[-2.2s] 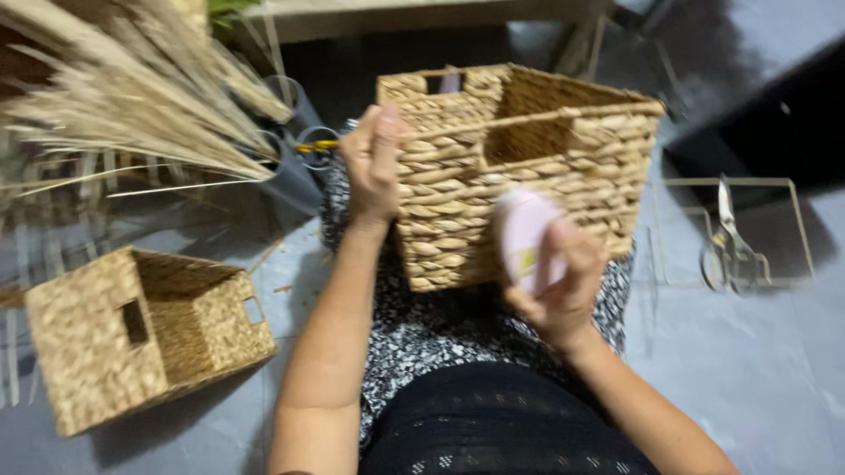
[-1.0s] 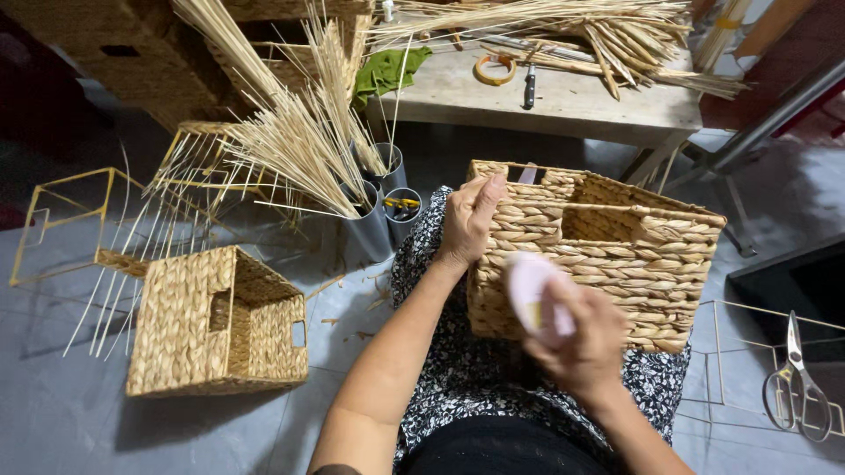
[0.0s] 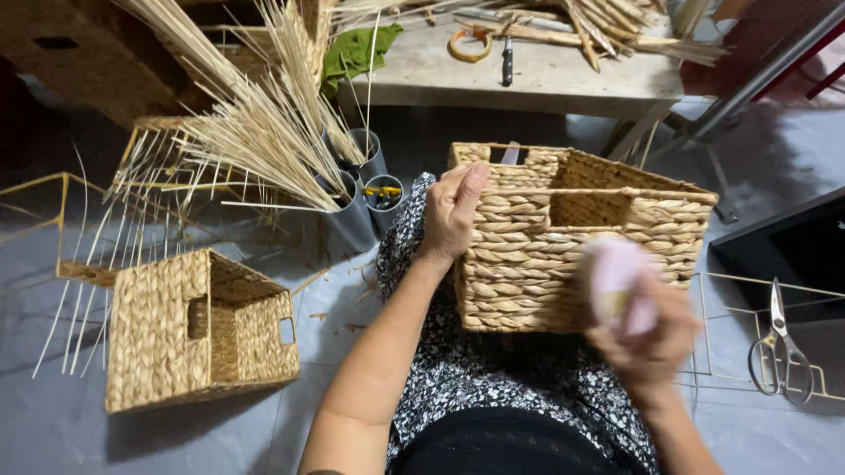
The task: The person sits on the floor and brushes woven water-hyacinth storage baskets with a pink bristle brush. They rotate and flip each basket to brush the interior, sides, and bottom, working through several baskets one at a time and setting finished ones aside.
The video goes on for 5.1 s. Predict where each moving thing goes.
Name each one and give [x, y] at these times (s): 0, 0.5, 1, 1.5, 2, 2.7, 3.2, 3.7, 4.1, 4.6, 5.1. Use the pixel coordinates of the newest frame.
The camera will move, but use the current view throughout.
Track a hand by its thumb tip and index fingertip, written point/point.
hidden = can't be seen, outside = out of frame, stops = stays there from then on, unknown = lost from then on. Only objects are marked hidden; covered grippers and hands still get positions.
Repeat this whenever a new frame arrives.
woven rectangular basket: [574, 235] [573, 237] [576, 242] [567, 241] [549, 247] [540, 241] [542, 244] [531, 238] [522, 244] [559, 243] [552, 248]
pink oval bristle brush: [619, 286] [505, 298] [708, 306] [485, 301] [587, 284] [660, 285] [539, 293] [486, 313] [587, 305] [477, 319] [688, 291]
left hand: [478, 171]/[487, 185] [471, 168]/[480, 189] [473, 179]/[481, 199] [454, 173]/[463, 199] [446, 181]/[459, 206] [449, 180]/[462, 206] [432, 182]/[445, 202] [418, 179]/[433, 205] [419, 181]/[433, 200] [444, 179]/[457, 204] [454, 182]/[466, 208]
right hand: [587, 323]/[649, 278] [494, 338]/[527, 291] [641, 328]/[724, 304] [485, 341]/[503, 293] [544, 327]/[614, 277] [601, 318]/[686, 280] [518, 343]/[559, 289] [475, 359]/[500, 310] [565, 350]/[601, 302] [472, 361]/[497, 310] [627, 314]/[718, 287]

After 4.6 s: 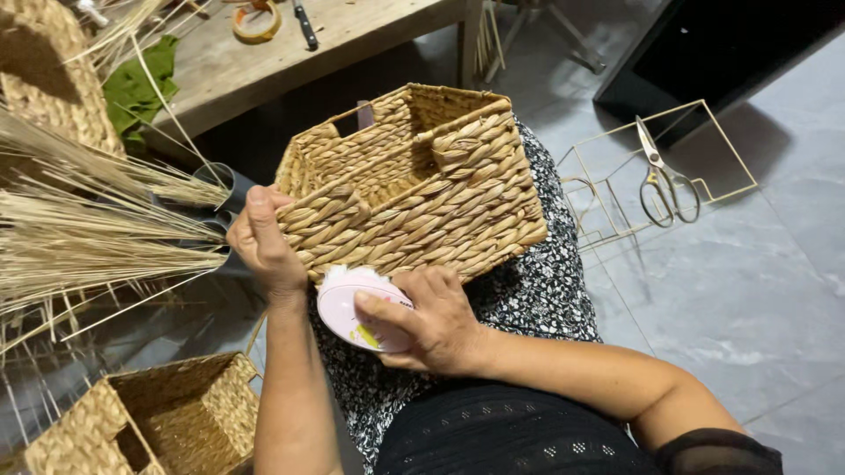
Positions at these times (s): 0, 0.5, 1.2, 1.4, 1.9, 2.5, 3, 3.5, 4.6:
woven rectangular basket: [412, 191] [406, 202] [412, 196] [416, 192] [411, 194] [419, 186] [414, 188] [403, 221] [426, 190]
pink oval bristle brush: [363, 311] [541, 178] [550, 148] [435, 220] [512, 186] [416, 292] [602, 172] [625, 108] [365, 181]
left hand: [251, 193]/[294, 205] [263, 191]/[304, 205] [281, 184]/[316, 193] [276, 182]/[313, 194] [282, 175]/[316, 186] [442, 118]/[434, 116] [442, 107]/[428, 123] [191, 152]/[240, 179] [253, 184]/[282, 196]
right hand: [382, 350]/[375, 293] [502, 227]/[564, 162] [509, 203]/[576, 134] [427, 265]/[455, 198] [489, 235]/[534, 164] [428, 318]/[417, 269] [580, 203]/[625, 158] [644, 126]/[625, 109] [375, 216]/[382, 141]

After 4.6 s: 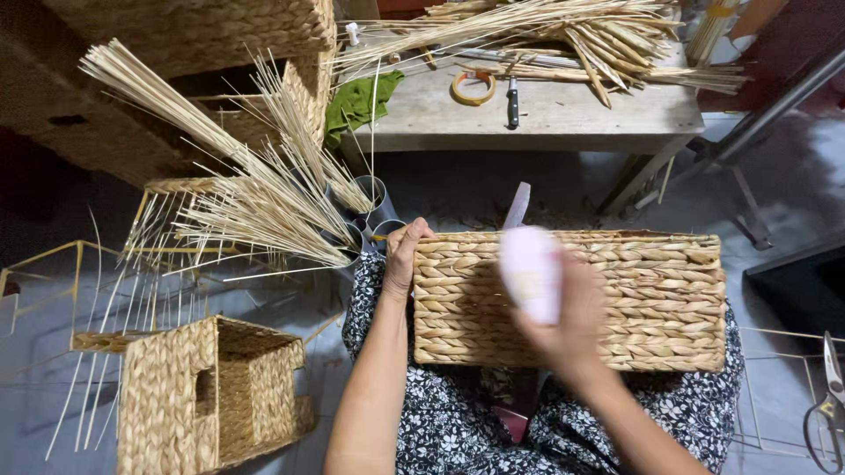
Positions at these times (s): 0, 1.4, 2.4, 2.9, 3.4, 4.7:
pink oval bristle brush: [532, 273] [574, 278] [621, 273] [509, 295] [688, 312] [611, 297]
right hand: [522, 307]/[570, 249] [567, 314]/[605, 258] [600, 308]/[658, 256] [497, 336]/[530, 277] [645, 336]/[710, 301] [584, 321]/[638, 276]

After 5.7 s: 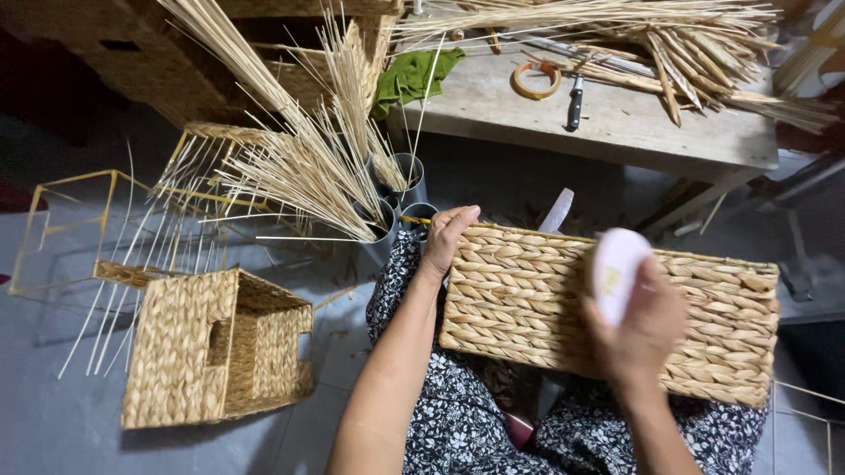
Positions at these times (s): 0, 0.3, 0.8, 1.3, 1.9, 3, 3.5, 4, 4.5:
pink oval bristle brush: [617, 276] [485, 266] [761, 291] [482, 276] [691, 286] [596, 292] [672, 314] [568, 310] [670, 336]
left hand: [474, 209]/[476, 229] [471, 211]/[473, 229] [482, 212]/[480, 233] [470, 207]/[470, 225] [475, 214]/[474, 231] [466, 214]/[465, 232] [468, 214]/[467, 232] [457, 209]/[461, 229] [456, 211]/[461, 231]
right hand: [589, 298]/[651, 261] [487, 305]/[516, 247] [704, 310]/[797, 290] [485, 317]/[513, 257] [650, 305]/[733, 284] [567, 319]/[625, 281] [642, 345]/[712, 304] [546, 339]/[597, 294] [636, 360]/[703, 319]

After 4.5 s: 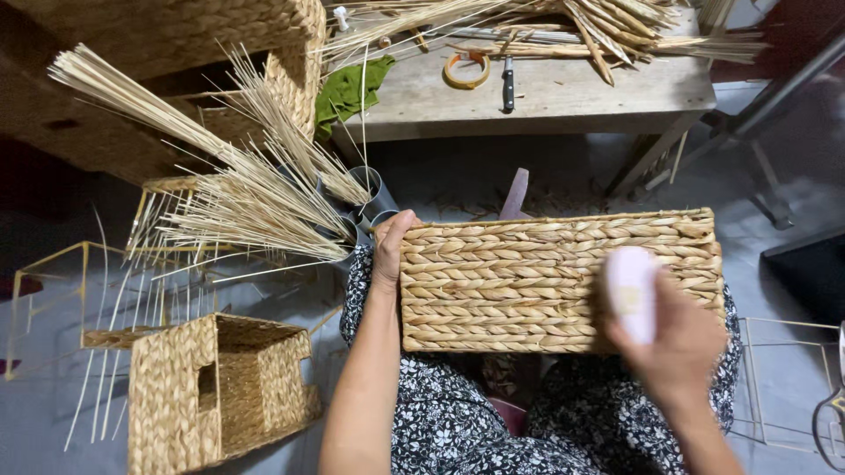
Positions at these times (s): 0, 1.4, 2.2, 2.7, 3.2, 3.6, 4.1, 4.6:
pink oval bristle brush: [631, 294] [516, 304] [621, 301] [534, 271] [578, 257] [608, 246] [532, 244] [579, 246]
right hand: [604, 323]/[657, 271] [510, 343]/[536, 283] [594, 323]/[658, 281] [532, 314]/[564, 255] [555, 282]/[614, 239] [591, 282]/[641, 228] [510, 279]/[552, 227] [569, 282]/[611, 228]

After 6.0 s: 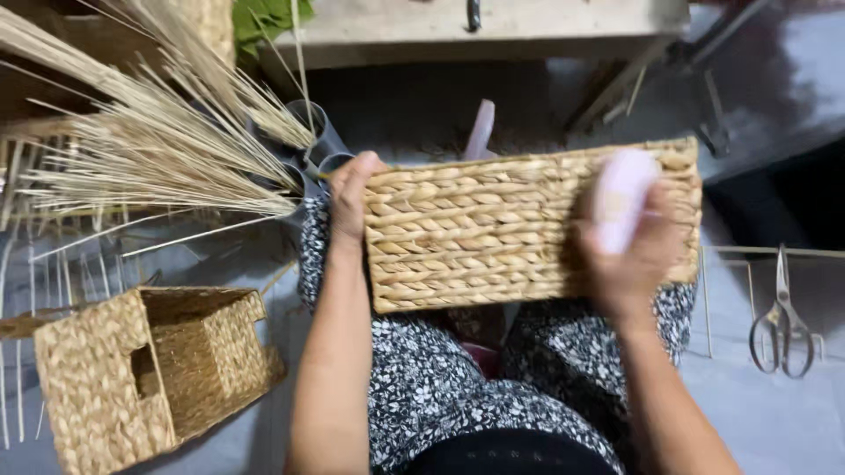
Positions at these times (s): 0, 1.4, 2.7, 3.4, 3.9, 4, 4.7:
woven rectangular basket: [532, 228] [508, 222] [510, 226] [510, 228] [506, 225] [510, 226] [524, 228]
pink oval bristle brush: [622, 199] [422, 253] [679, 230] [546, 221] [520, 212] [444, 229] [543, 206]
left hand: [369, 158]/[381, 177] [352, 157]/[370, 176] [363, 155]/[381, 168] [352, 160]/[372, 172] [345, 162]/[363, 183] [345, 160]/[362, 183] [353, 160]/[370, 185]
right hand: [580, 226]/[651, 187] [434, 296]/[448, 229] [632, 255]/[711, 212] [539, 258]/[581, 198] [496, 250]/[550, 190] [445, 270]/[479, 201] [511, 236]/[575, 187]

